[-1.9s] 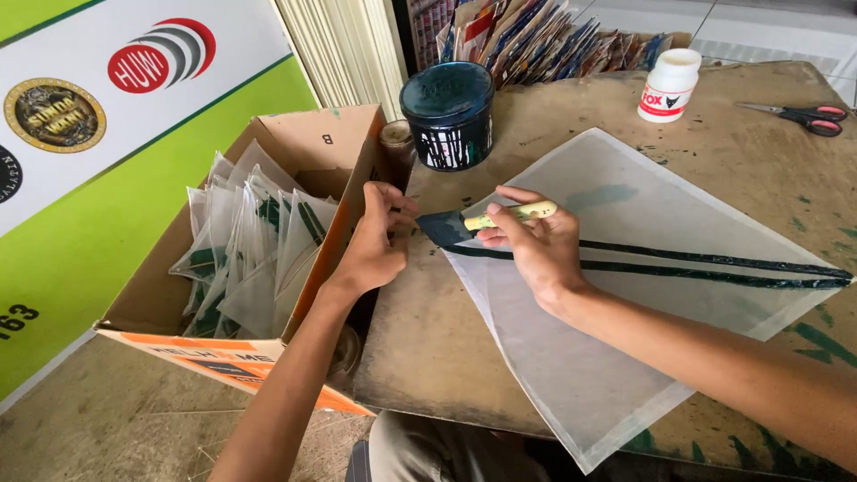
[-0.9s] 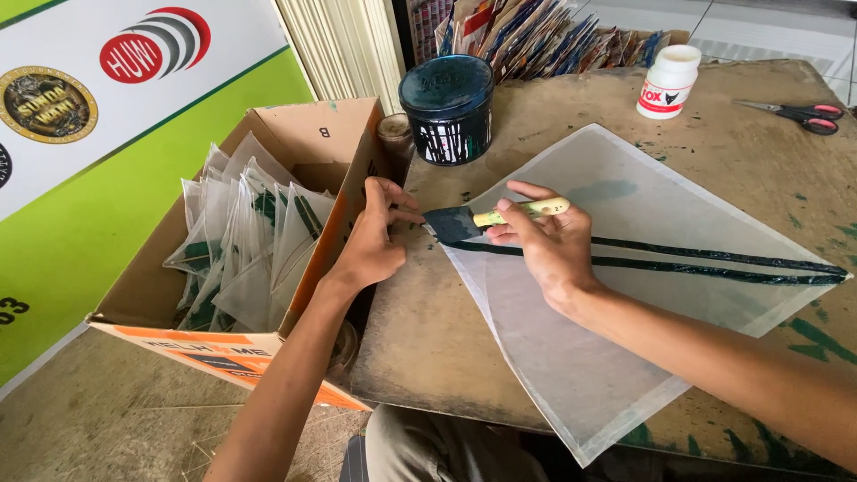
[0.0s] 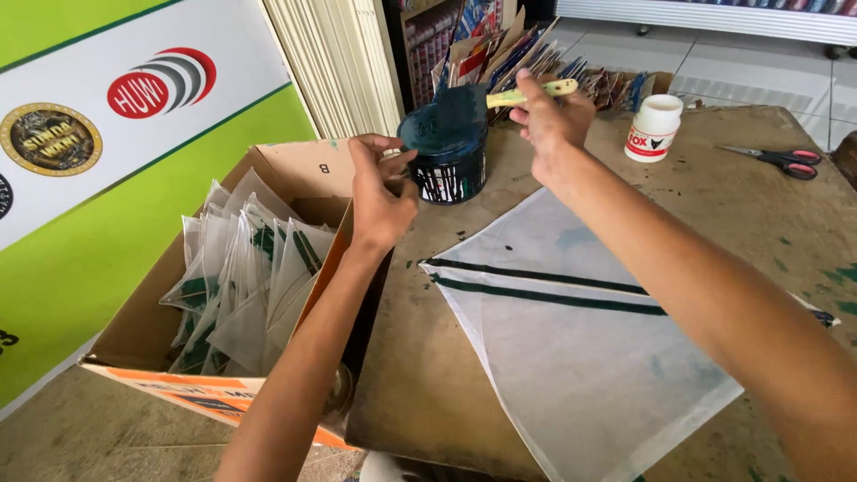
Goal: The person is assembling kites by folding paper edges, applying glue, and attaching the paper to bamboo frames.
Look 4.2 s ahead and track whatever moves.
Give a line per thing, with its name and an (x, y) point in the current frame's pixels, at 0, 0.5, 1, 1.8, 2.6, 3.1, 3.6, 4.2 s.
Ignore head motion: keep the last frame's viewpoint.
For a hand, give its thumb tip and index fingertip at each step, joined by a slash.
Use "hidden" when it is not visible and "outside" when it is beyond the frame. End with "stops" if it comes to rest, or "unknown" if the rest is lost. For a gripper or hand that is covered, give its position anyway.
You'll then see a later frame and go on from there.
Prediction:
paintbrush with yellow handle: (491, 100) (486, 118) (476, 128) stops
white kite with green stripes: (603, 315) (603, 315) (603, 315) (621, 327) (580, 239) (271, 191) (71, 161) (52, 219)
left hand: (405, 191)/(387, 144) (431, 174)/(430, 155) (469, 226)/(477, 222) (499, 219)/(504, 209) (420, 1)/outside outside (194, 162)/(184, 156) (167, 219)/(162, 214)
right hand: (521, 77)/(530, 84) (505, 94)/(524, 107) (542, 137)/(545, 130) (534, 204)/(505, 184) unknown

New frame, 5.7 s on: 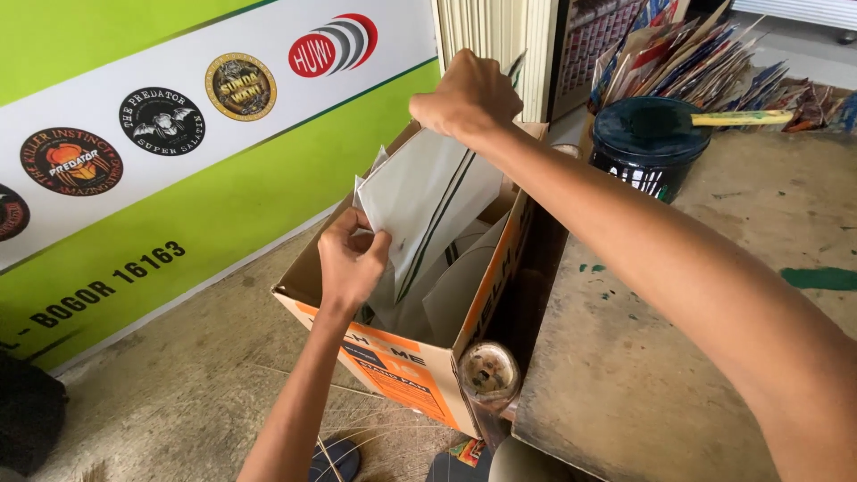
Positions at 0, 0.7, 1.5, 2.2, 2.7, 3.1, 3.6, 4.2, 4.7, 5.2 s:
white kite with green stripes: (428, 201) (429, 229) (434, 246) (445, 261) (435, 260) (435, 258) (432, 249) (442, 238) (511, 227) hidden
left hand: (380, 240)/(381, 237) (384, 256)/(386, 246) (376, 244)/(371, 235) (389, 263)/(393, 252) (394, 252)/(393, 238) (393, 257)/(393, 240) (394, 257)/(391, 239) (413, 249)/(417, 243) (610, 179)/(602, 182) outside
right hand: (447, 113)/(450, 103) (409, 130)/(425, 132) (414, 190)/(419, 183) (419, 210)/(424, 207) (432, 210)/(433, 210) (425, 205)/(415, 188) (442, 229)/(408, 200) (457, 225)/(444, 202) (848, 183)/outside outside

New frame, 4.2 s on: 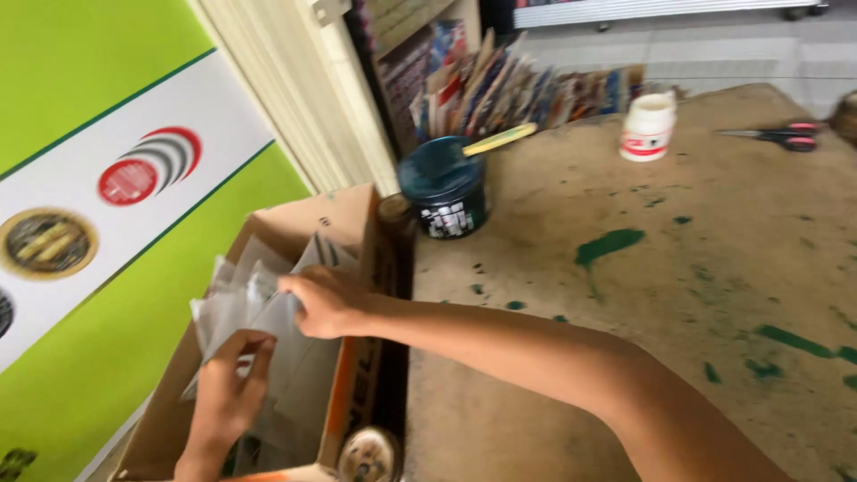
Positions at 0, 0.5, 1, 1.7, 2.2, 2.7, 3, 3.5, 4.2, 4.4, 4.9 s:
left hand: (269, 351)/(273, 343) (411, 228)/(408, 232) outside outside outside outside outside outside outside outside outside
right hand: (309, 309)/(289, 291) (554, 186)/(556, 162) outside outside outside outside outside outside outside outside outside

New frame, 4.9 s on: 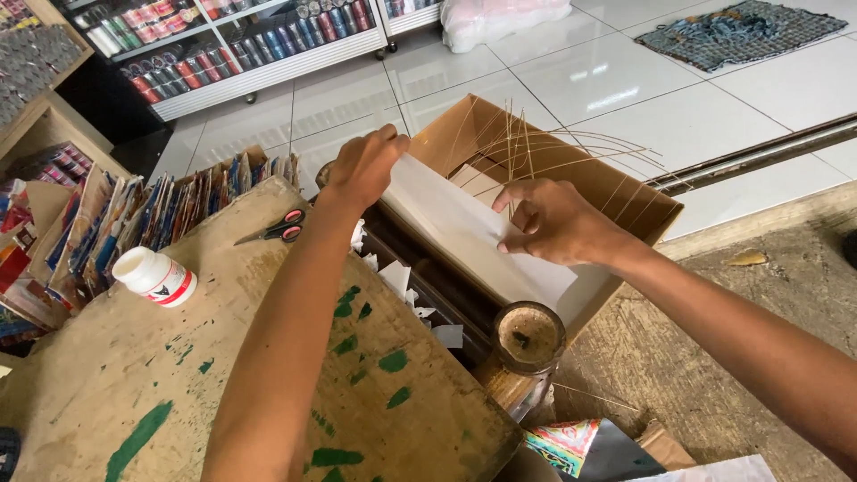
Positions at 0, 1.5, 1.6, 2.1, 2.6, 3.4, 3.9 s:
blank translucent paper sheet: (469, 230) (250, 387) (249, 400) (222, 450) outside outside outside
left hand: (379, 159)/(396, 150) (140, 244)/(141, 239) (136, 282)/(134, 269) (66, 398)/(65, 383) (33, 453)/(39, 429) outside outside
right hand: (502, 245)/(495, 214) outside/(174, 479) outside outside outside outside (140, 438)/(128, 399)

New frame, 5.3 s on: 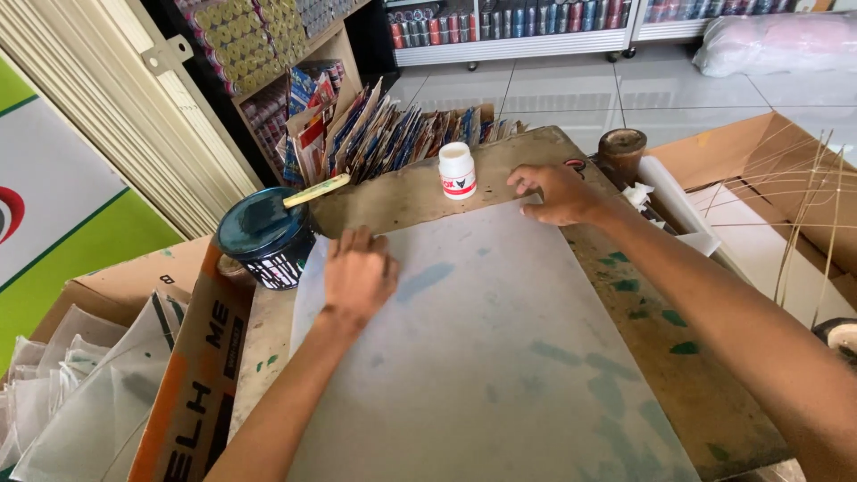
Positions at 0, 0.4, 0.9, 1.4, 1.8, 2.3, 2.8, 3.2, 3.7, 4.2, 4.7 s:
blank translucent paper sheet: (469, 345) (447, 339) (455, 324) (461, 316) (463, 316) (464, 322) (472, 326) (449, 336) (470, 337) (462, 337) (462, 337)
left hand: (386, 260)/(381, 254) (503, 222)/(500, 210) (522, 215)/(520, 194) (517, 207)/(520, 184) (510, 194)/(522, 177) (498, 199)/(499, 185) (439, 254)/(417, 232) (435, 263)/(411, 234) (421, 267)/(389, 240) (403, 292)/(383, 258) (422, 347)/(390, 288)
right hand: (524, 212)/(512, 189) (533, 206)/(521, 186) (536, 209)/(514, 184) (532, 196)/(519, 170) (531, 189)/(527, 162) (530, 194)/(529, 168) (464, 247)/(444, 218) (421, 228)/(417, 204) (451, 230)/(443, 201) (448, 236)/(446, 209) (478, 257)/(482, 220)

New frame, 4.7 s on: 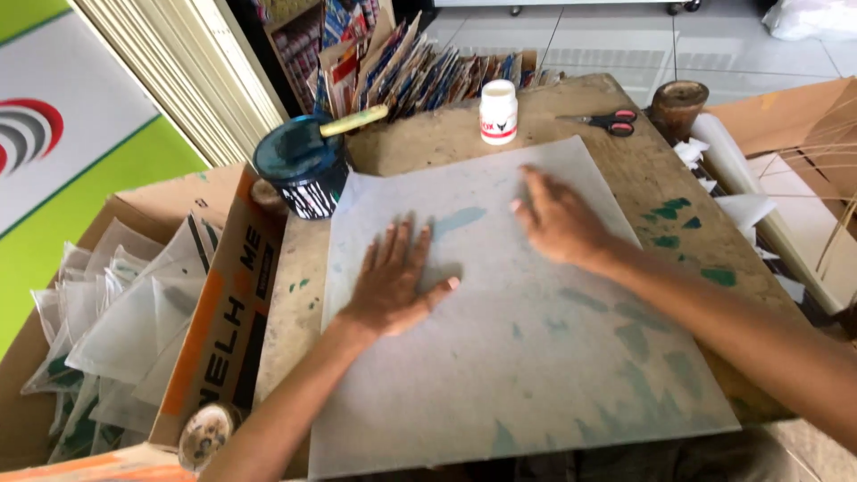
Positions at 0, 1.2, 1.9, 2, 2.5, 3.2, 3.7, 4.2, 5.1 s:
left hand: (457, 284)/(428, 227) (461, 307)/(430, 256) (478, 390)/(491, 352) (477, 361)/(477, 325) (485, 349)/(457, 298) (471, 385)/(457, 320) (358, 342)/(352, 293) (466, 224)/(469, 214) (686, 140)/(684, 125)
right hand: (518, 203)/(524, 167) (582, 332)/(534, 312) (544, 323)/(517, 272) (518, 328)/(501, 271) (488, 325)/(483, 275) (538, 358)/(517, 297) (531, 349)/(504, 298) (602, 220)/(595, 175) (712, 150)/(725, 135)

